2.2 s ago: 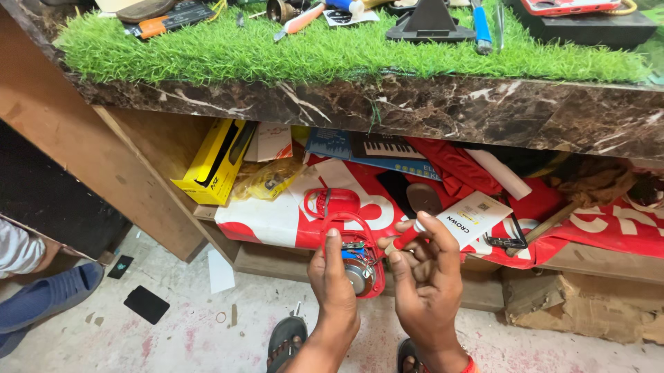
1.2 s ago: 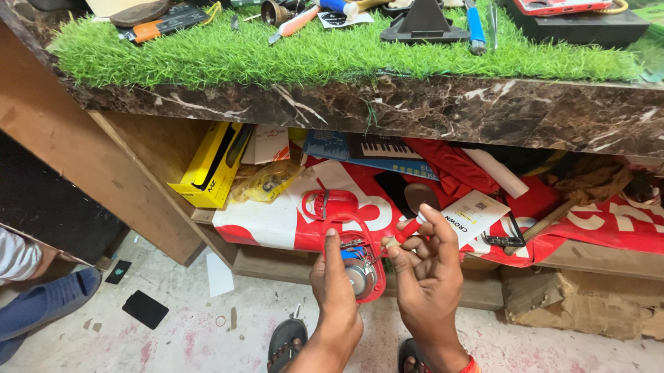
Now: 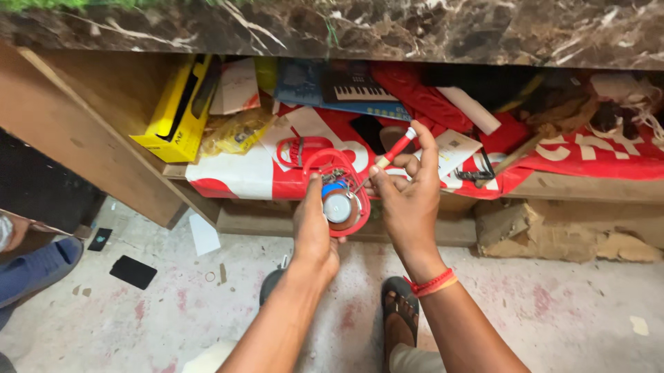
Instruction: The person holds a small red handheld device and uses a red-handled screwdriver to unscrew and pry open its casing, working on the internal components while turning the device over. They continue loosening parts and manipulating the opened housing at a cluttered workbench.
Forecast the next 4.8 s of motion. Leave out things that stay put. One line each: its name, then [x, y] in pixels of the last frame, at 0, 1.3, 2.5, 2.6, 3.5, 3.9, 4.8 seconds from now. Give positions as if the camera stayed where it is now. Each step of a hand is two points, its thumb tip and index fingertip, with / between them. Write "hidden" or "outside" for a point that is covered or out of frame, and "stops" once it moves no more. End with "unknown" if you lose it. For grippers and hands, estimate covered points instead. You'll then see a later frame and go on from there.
small red opened speaker device: [338, 195] [337, 195] [326, 189] [327, 188] [326, 188] [328, 191] [331, 191]
red-handled screwdriver with white cap: [392, 152] [388, 160] [377, 184] [376, 186] [371, 183] [372, 178] [382, 172]
left hand: [314, 177]/[334, 184] [321, 173]/[337, 182] [293, 161]/[322, 162] [296, 162]/[325, 163] [294, 163]/[322, 159] [295, 167]/[321, 166] [300, 164]/[331, 164]
right hand: [376, 171]/[417, 124] [374, 173]/[410, 131] [359, 197]/[410, 160] [359, 198]/[407, 161] [359, 196]/[397, 156] [363, 190]/[404, 154] [365, 186]/[413, 147]

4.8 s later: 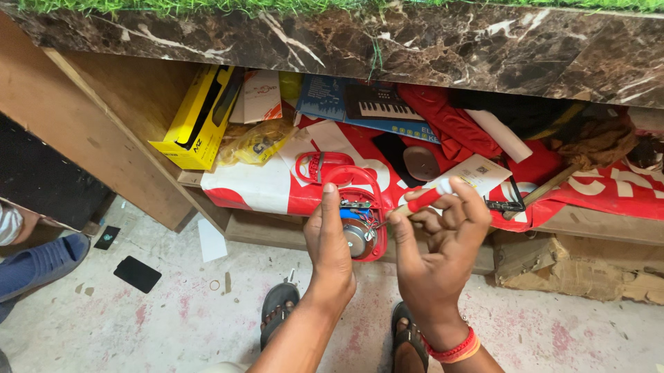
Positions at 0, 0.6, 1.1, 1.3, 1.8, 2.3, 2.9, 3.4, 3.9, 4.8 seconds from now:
small red opened speaker device: [356, 217] [354, 217] [358, 218] [363, 221] [369, 221] [372, 225] [383, 228] [382, 228] [380, 228] [376, 222]
red-handled screwdriver with white cap: [416, 204] [483, 193] [473, 196] [463, 192] [443, 199] [423, 205] [427, 206] [427, 205] [425, 205] [441, 201]
left hand: [325, 187]/[357, 187] [317, 188]/[344, 194] [314, 189]/[347, 196] [320, 193]/[354, 197] [327, 191]/[362, 199] [331, 196]/[353, 197] [346, 194]/[404, 213] [387, 209]/[406, 222] [390, 211]/[404, 217] [379, 203]/[394, 217]
right hand: [395, 216]/[453, 180] [472, 196]/[517, 179] [467, 196]/[501, 184] [457, 193]/[492, 175] [444, 195]/[468, 179] [425, 204]/[442, 190] [433, 203]/[447, 193] [431, 201]/[445, 192] [428, 201]/[443, 190] [442, 197]/[466, 188]

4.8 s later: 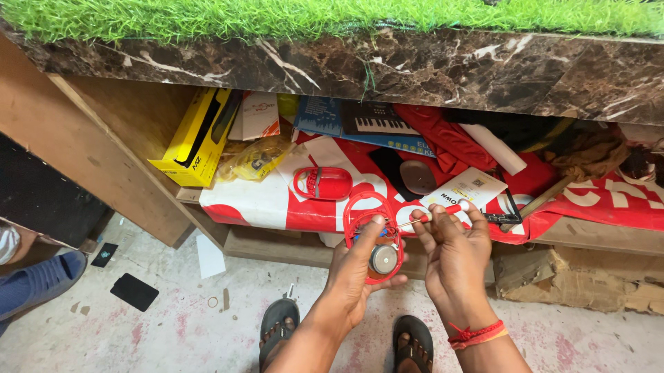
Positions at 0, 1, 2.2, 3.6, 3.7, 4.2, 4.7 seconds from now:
small red opened speaker device: [373, 237] [379, 240] [375, 239] [325, 221] [325, 221] [337, 223] [340, 223]
red-handled screwdriver with white cap: [438, 214] [445, 211] [463, 206] [426, 247] [427, 246] [395, 253] [392, 251]
left hand: [376, 219]/[392, 231] [371, 215]/[399, 232] [360, 214]/[393, 233] [272, 214]/[337, 190] [271, 214]/[336, 188] [287, 213]/[352, 200] [292, 211]/[355, 200]
right hand: [439, 211]/[463, 202] [441, 208]/[474, 198] [452, 204]/[493, 187] [413, 244]/[408, 239] [419, 242]/[407, 241] [343, 267]/[379, 232] [347, 263]/[379, 229]

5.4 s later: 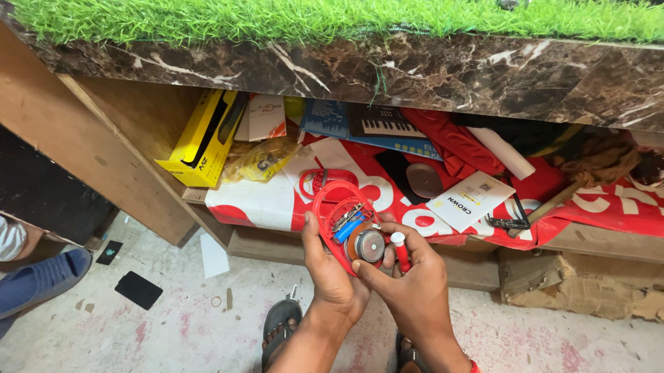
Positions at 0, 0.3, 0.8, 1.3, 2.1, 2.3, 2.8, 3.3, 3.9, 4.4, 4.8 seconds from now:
red-handled screwdriver with white cap: [404, 258] [402, 259] [396, 260] [394, 260] [391, 257] [394, 256] [396, 253] [458, 245] [442, 242] [447, 241] [454, 245]
left hand: [300, 214]/[371, 211] [301, 214]/[370, 214] [298, 216]/[366, 210] [297, 221]/[355, 206] [295, 217]/[355, 203] [294, 216]/[350, 200] [300, 214]/[350, 202] [310, 212]/[363, 201] [339, 223]/[379, 210] [346, 222]/[376, 206] [345, 226]/[372, 211]
right hand: [358, 264]/[379, 228] [358, 263]/[382, 230] [354, 261]/[381, 229] [354, 261]/[379, 226] [352, 260]/[378, 222] [355, 261]/[377, 222] [357, 259]/[372, 224] [487, 223]/[440, 230] [450, 227]/[422, 241] [455, 228]/[428, 236] [464, 231]/[436, 239]

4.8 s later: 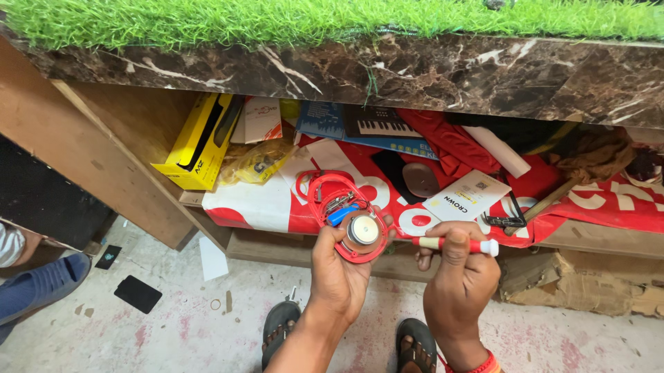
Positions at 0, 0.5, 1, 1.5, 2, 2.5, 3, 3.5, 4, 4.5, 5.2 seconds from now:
red-handled screwdriver with white cap: [448, 243] [414, 253] [410, 252] [410, 251] [408, 251] [419, 246] [458, 237] [467, 231] [449, 232] [443, 230] [422, 239]
left hand: [341, 226]/[367, 211] [338, 225]/[367, 211] [340, 226]/[367, 211] [348, 229]/[367, 211] [341, 228]/[368, 212] [365, 239]/[374, 210] [368, 236]/[363, 199] [367, 244]/[367, 197] [360, 235]/[365, 204] [358, 237]/[364, 205] [349, 233]/[354, 207]
right hand: [457, 230]/[430, 238] [413, 240]/[399, 250] [406, 241]/[395, 249] [403, 238]/[392, 247] [397, 239]/[390, 250] [417, 232]/[400, 245] [478, 225]/[443, 231] [489, 220]/[452, 224] [462, 220]/[430, 229] [454, 217]/[424, 229] [412, 230]/[396, 232]

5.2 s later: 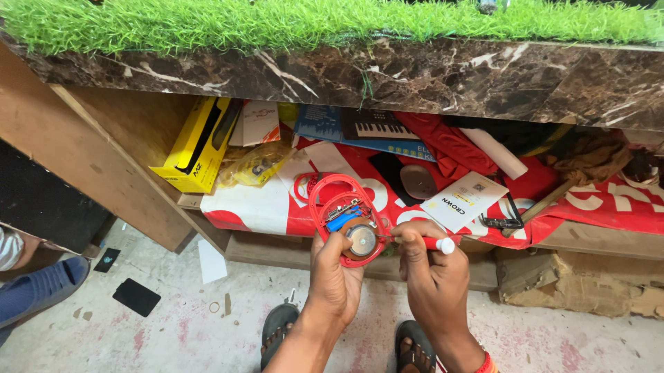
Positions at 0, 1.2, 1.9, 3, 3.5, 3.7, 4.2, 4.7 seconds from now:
red-handled screwdriver with white cap: [419, 241] [441, 231] [433, 232] [421, 236] [408, 245] [431, 233] [403, 239] [397, 244]
left hand: [347, 235]/[351, 209] [328, 227]/[347, 210] [329, 227]/[349, 212] [328, 227]/[349, 215] [328, 227]/[338, 213] [323, 229]/[336, 213] [331, 231]/[355, 216] [334, 226]/[356, 218]
right hand: [408, 232]/[393, 234] [451, 218]/[419, 224] [440, 219]/[414, 229] [419, 224]/[400, 231] [392, 235]/[389, 234] [421, 225]/[409, 209] [374, 251]/[386, 229] [369, 256]/[382, 230]

